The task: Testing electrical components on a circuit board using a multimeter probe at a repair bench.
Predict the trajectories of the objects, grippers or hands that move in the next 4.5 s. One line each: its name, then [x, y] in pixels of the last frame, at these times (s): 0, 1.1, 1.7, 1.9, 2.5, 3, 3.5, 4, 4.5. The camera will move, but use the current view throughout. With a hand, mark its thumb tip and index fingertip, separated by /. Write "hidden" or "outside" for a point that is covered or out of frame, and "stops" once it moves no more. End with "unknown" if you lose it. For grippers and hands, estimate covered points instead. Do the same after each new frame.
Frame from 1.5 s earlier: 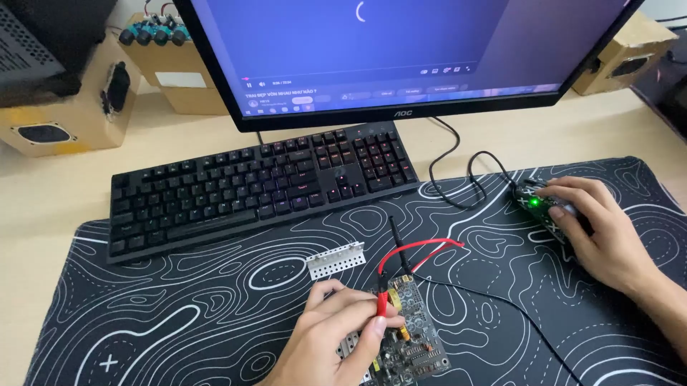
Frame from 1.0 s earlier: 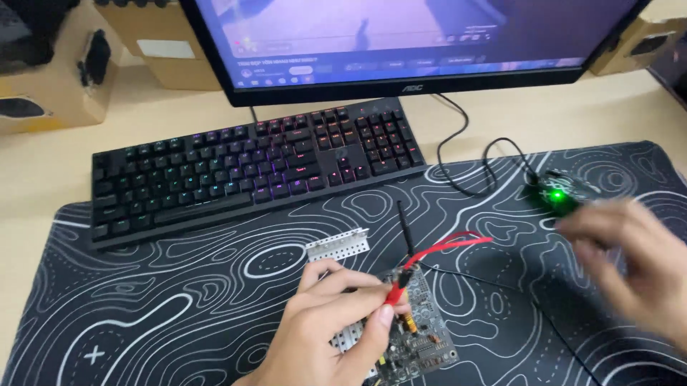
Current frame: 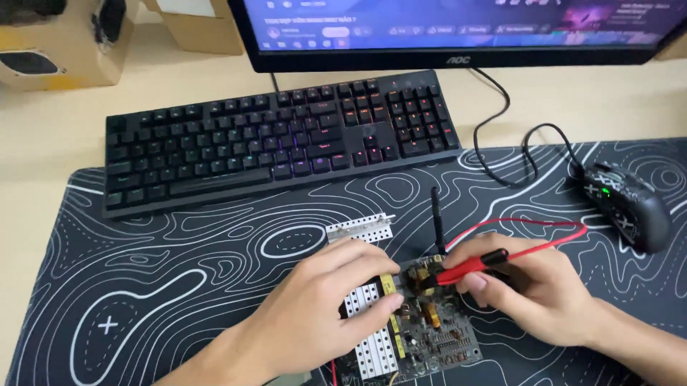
red multimeter probe: [464, 269] [483, 264] [462, 272] [462, 270] [462, 271] [463, 260] stops
left hand: [398, 299]/[397, 272] [379, 279]/[411, 265] [382, 275]/[396, 275] [385, 278]/[394, 276] stops
right hand: [471, 280]/[449, 270] [486, 266]/[472, 252] [464, 278]/[446, 267] [463, 277]/[445, 267] [464, 273]/[444, 270] [461, 263]/[439, 261] [461, 260]/[439, 260] [461, 257]/[441, 257] [463, 260]/[443, 257]

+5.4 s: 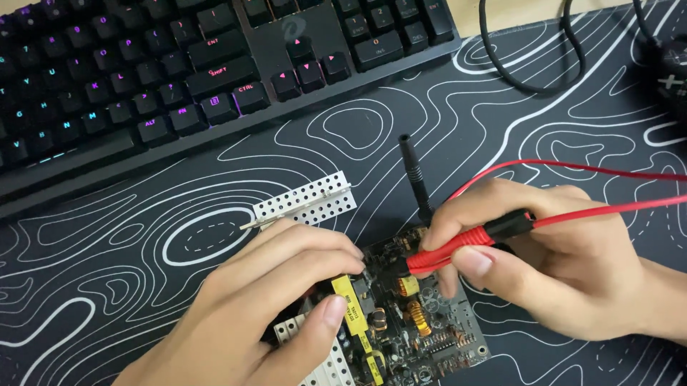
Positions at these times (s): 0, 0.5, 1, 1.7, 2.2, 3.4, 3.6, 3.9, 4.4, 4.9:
red multimeter probe: [462, 243] [463, 246] [454, 233] [454, 228] [453, 232] [456, 226] [456, 232] [453, 259] [460, 262] [467, 256]
circuit board with heatsink: [384, 322] [387, 329] [387, 338] [385, 334] [385, 336] [382, 337] [383, 337] [382, 328] [382, 334] [377, 349]
left hand: [341, 297]/[361, 273] [340, 302]/[360, 277] [336, 299]/[363, 274] [335, 299]/[365, 267] [332, 298]/[366, 268] [334, 296]/[373, 264] [335, 296]/[374, 266] [335, 295]/[369, 273] stops
right hand: [462, 250]/[431, 242] [465, 258]/[428, 247] [459, 238]/[429, 232] [463, 234]/[434, 226] [461, 237]/[431, 230] [461, 232]/[435, 225] [457, 239]/[440, 239] [461, 258]/[428, 264] [436, 277]/[417, 272] [440, 265]/[411, 262]

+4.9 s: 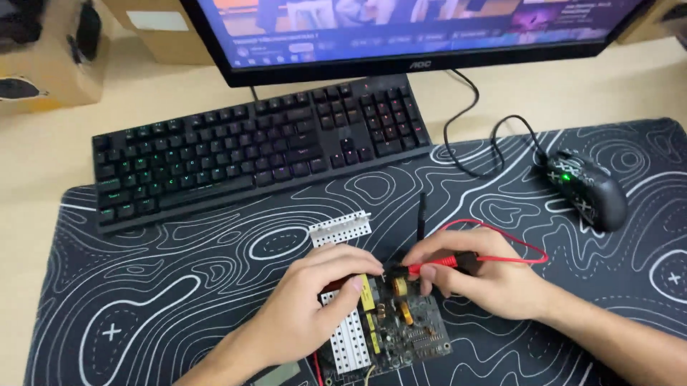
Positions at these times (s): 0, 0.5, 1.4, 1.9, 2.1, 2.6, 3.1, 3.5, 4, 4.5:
red multimeter probe: [437, 265] [441, 260] [428, 257] [427, 257] [424, 259] [425, 260] [456, 241] [454, 242] [460, 233] [456, 243]
left hand: [360, 280]/[382, 273] [358, 280]/[380, 273] [354, 279]/[373, 281] [353, 283]/[372, 288] [352, 284]/[370, 289] [358, 284]/[374, 277] [382, 314]/[378, 277] [393, 324]/[384, 280] [387, 321]/[388, 275] [373, 319]/[378, 280]
right hand: [421, 269]/[405, 270] [424, 264]/[413, 268] [415, 268]/[395, 267] [417, 268]/[393, 266] [418, 268]/[393, 265] [419, 271]/[394, 264] [443, 250]/[427, 254] [440, 249]/[424, 255] [444, 237]/[430, 235] [442, 248]/[428, 247]

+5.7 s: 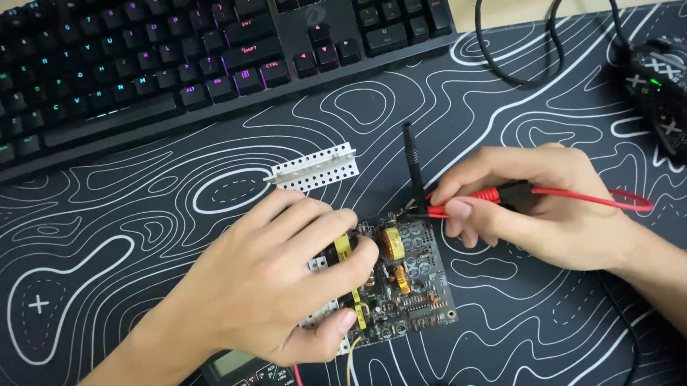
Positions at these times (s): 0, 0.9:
red multimeter probe: [477, 199] [470, 215]
left hand: [351, 309]/[363, 255] [371, 274]/[365, 229]
right hand: [451, 205]/[438, 205] [449, 236]/[434, 220]

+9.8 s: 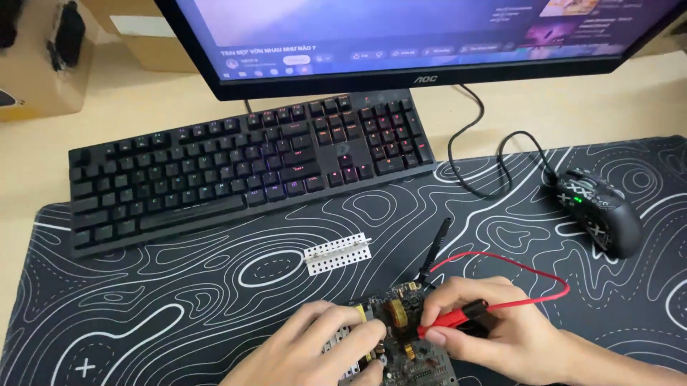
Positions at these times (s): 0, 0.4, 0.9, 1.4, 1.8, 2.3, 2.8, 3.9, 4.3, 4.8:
red multimeter probe: [451, 318] [456, 309] [456, 299] [452, 313] stops
left hand: [367, 350]/[376, 338] [373, 358]/[381, 337] [376, 362]/[377, 341] [369, 359]/[374, 366] [370, 359]/[373, 363] [368, 356]/[370, 365] [368, 354]/[368, 368] [367, 355]/[369, 366] stops
right hand: [428, 333]/[428, 327] [437, 316]/[437, 318] [437, 301]/[436, 308] [432, 319]/[432, 323] stops

